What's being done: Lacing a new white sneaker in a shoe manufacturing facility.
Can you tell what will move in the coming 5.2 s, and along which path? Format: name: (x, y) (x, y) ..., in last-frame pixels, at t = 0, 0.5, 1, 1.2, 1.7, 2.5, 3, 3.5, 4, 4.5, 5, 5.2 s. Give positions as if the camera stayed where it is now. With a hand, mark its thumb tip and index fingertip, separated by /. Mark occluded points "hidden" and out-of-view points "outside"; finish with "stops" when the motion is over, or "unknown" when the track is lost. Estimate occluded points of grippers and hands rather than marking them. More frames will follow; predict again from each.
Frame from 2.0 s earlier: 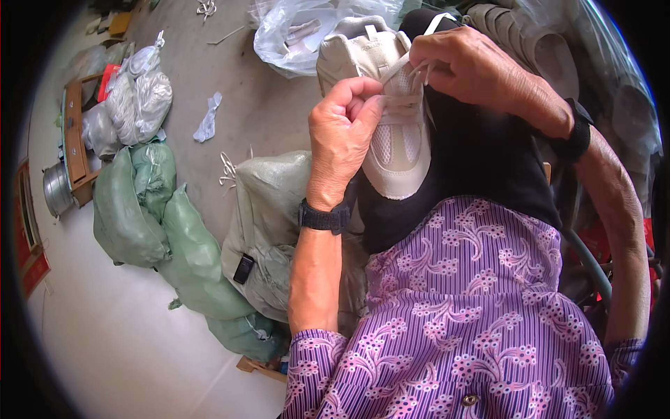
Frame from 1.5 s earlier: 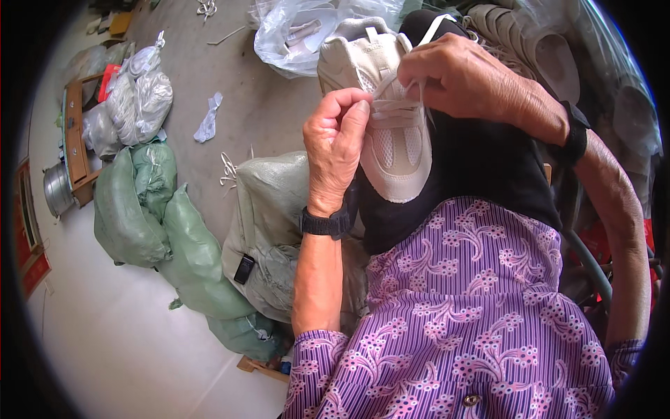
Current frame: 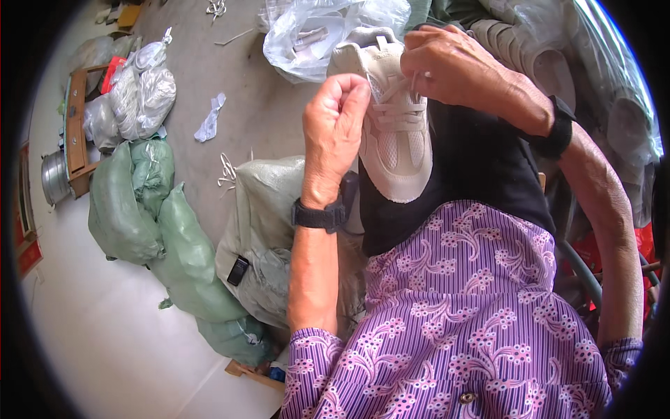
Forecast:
white sneaker: (389, 117) (395, 135) (389, 113) stops
white shoelace: (394, 92) (447, 95) (400, 96) (393, 98) (400, 100) (399, 104) (395, 106) stops
left hand: (367, 86)/(367, 89) (432, 89)/(428, 73) (346, 73)/(356, 72) (321, 90)/(333, 88) (148, 171)/(153, 158) (122, 212)/(124, 207) (124, 288)/(124, 284) (199, 159)/(210, 162) (337, 92)/(346, 95) (351, 99)/(358, 106) (355, 107)/(358, 120) (358, 108)/(362, 123)
right hand: (421, 78)/(416, 72) (479, 80)/(494, 78) (522, 73)/(528, 76) (524, 80)/(529, 83) (604, 127)/(604, 129) (611, 143)/(608, 144) (541, 84)/(527, 67) (477, 86)/(472, 72) (442, 97)/(445, 92) (438, 96)/(443, 95) (432, 101)/(434, 98) (433, 101)/(435, 98)

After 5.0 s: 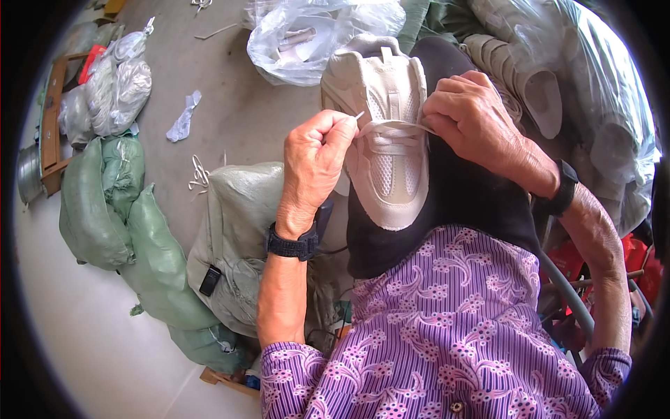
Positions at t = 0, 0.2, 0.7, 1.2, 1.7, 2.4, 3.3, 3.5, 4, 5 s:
white sneaker: (383, 132) (384, 132) (385, 132) (386, 134) (389, 151) (405, 147) (393, 135) (392, 130) stops
white shoelace: (392, 127) (393, 126) (393, 126) (396, 126) (392, 138) (426, 84) (384, 123) (383, 119) (385, 119) (390, 117)
left hand: (350, 119)/(352, 134) (354, 121)/(356, 137) (355, 110)/(352, 124) (358, 119)/(357, 135) (365, 120)/(365, 136) (417, 107)/(414, 109) (338, 111)/(341, 106) (325, 104)/(323, 94) (187, 108)/(186, 107) (342, 113)/(340, 107)
right hand: (433, 120)/(435, 116) (434, 120)/(436, 116) (435, 118)/(438, 115) (421, 93)/(423, 87) (382, 116)/(379, 112) (440, 122)/(448, 121) (393, 87)/(378, 75) (415, 78)/(410, 71) (570, 97)/(571, 93) (448, 86)/(457, 81)

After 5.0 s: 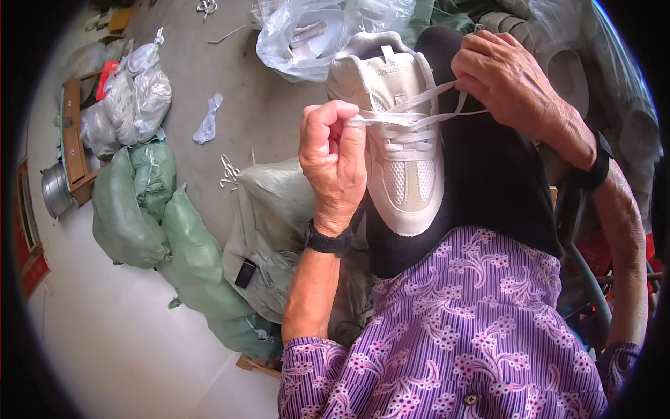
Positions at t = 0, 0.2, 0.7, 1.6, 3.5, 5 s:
white sneaker: (396, 136) (396, 136) (396, 136) (396, 136) (408, 148) (389, 130)
white shoelace: (400, 117) (411, 117) (406, 118) (403, 118) (429, 103) (399, 107)
left hand: (351, 117)/(347, 113) (385, 137)/(385, 131) (368, 110)/(360, 114) (365, 120)/(363, 107) (414, 107)/(413, 109) (212, 127)/(224, 116)
right hand: (460, 78)/(469, 72) (477, 55)/(486, 50) stops

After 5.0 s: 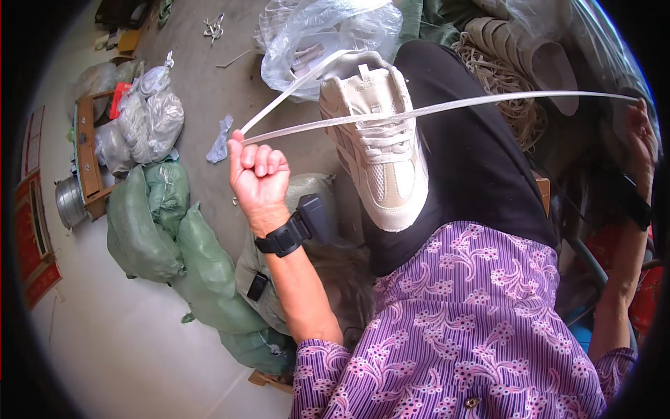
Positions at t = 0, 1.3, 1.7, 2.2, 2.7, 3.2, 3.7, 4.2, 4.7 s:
white sneaker: (381, 140) (381, 144) (383, 143) (381, 144) (386, 142) (384, 142) (377, 156) (382, 152) (375, 150)
white shoelace: (383, 117) (380, 123) (382, 126) (381, 127) (390, 123) (393, 124) (389, 142) (397, 137) (392, 121)
left hand: (223, 143)/(233, 134) (203, 209)/(208, 199) (329, 133)/(341, 135) (340, 132)/(347, 144) (355, 117)/(350, 126) (356, 120)/(358, 134) (344, 125)/(357, 140) (360, 118)/(368, 133) (357, 119)/(365, 127)
right hand: (639, 113)/(633, 93) (425, 107)/(434, 109) (428, 115)/(431, 115) (426, 114)/(430, 114) (429, 111)/(436, 109) (424, 93)/(426, 89) (367, 117)/(364, 121) (384, 111)/(385, 110) (407, 72)/(415, 68)

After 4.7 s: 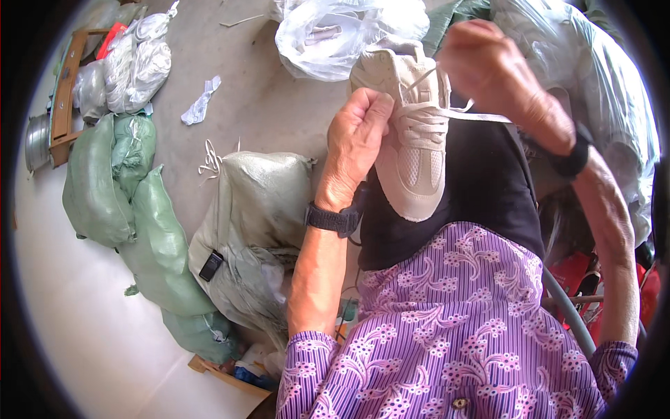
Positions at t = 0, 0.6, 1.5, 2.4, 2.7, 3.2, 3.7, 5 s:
white sneaker: (410, 132) (419, 128) (424, 123) (424, 123) (424, 123) (433, 133) (415, 138) (432, 146)
white shoelace: (425, 111) (390, 105) (408, 108) (409, 111) (417, 109) (432, 112) (434, 84) (469, 108)
left hand: (390, 98)/(391, 110) (208, 98)/(221, 75) (372, 94)/(380, 81) (380, 111)/(390, 90) (391, 102)/(397, 88) (427, 103)/(425, 102) (421, 104)/(418, 112) (463, 119)/(458, 124)
right hand: (453, 70)/(464, 69) (422, 90)/(412, 83) (443, 88)/(442, 82) (525, 66)/(527, 65) (520, 63)/(521, 62) (453, 117)/(462, 111) (442, 117)/(445, 114) (505, 36)/(505, 54)

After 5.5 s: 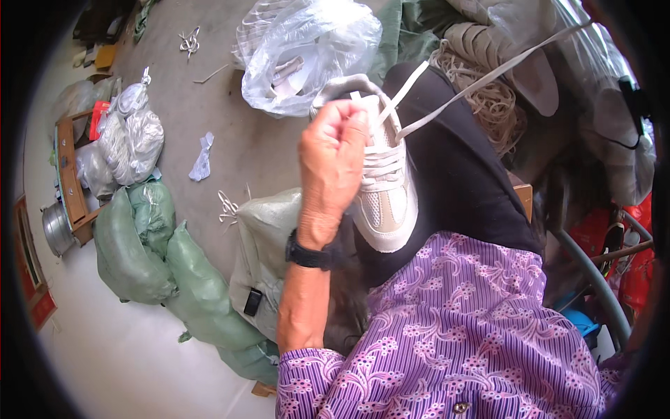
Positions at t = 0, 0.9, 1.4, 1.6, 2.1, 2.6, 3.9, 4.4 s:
white sneaker: (377, 166) (368, 190) (367, 181) (365, 180) (372, 183) (375, 185) (374, 192) (375, 192)
white shoelace: (396, 136) (336, 176) (342, 170) (340, 172) (368, 165) (370, 162) (362, 170) (357, 172)
left hand: (365, 113)/(367, 113) (248, 184)/(263, 165) (169, 282)/(176, 278) (197, 219)/(210, 209) (349, 133)/(341, 123) (358, 159)/(353, 148) (340, 157)/(339, 143) (303, 166)/(320, 164)
right hand: (486, 17)/(485, 19) (395, 160)/(397, 151) (398, 161)/(406, 159) (396, 158)/(401, 155) (390, 153)/(396, 147) (392, 152)/(391, 153) (378, 119)/(354, 108) (383, 167)/(379, 164)

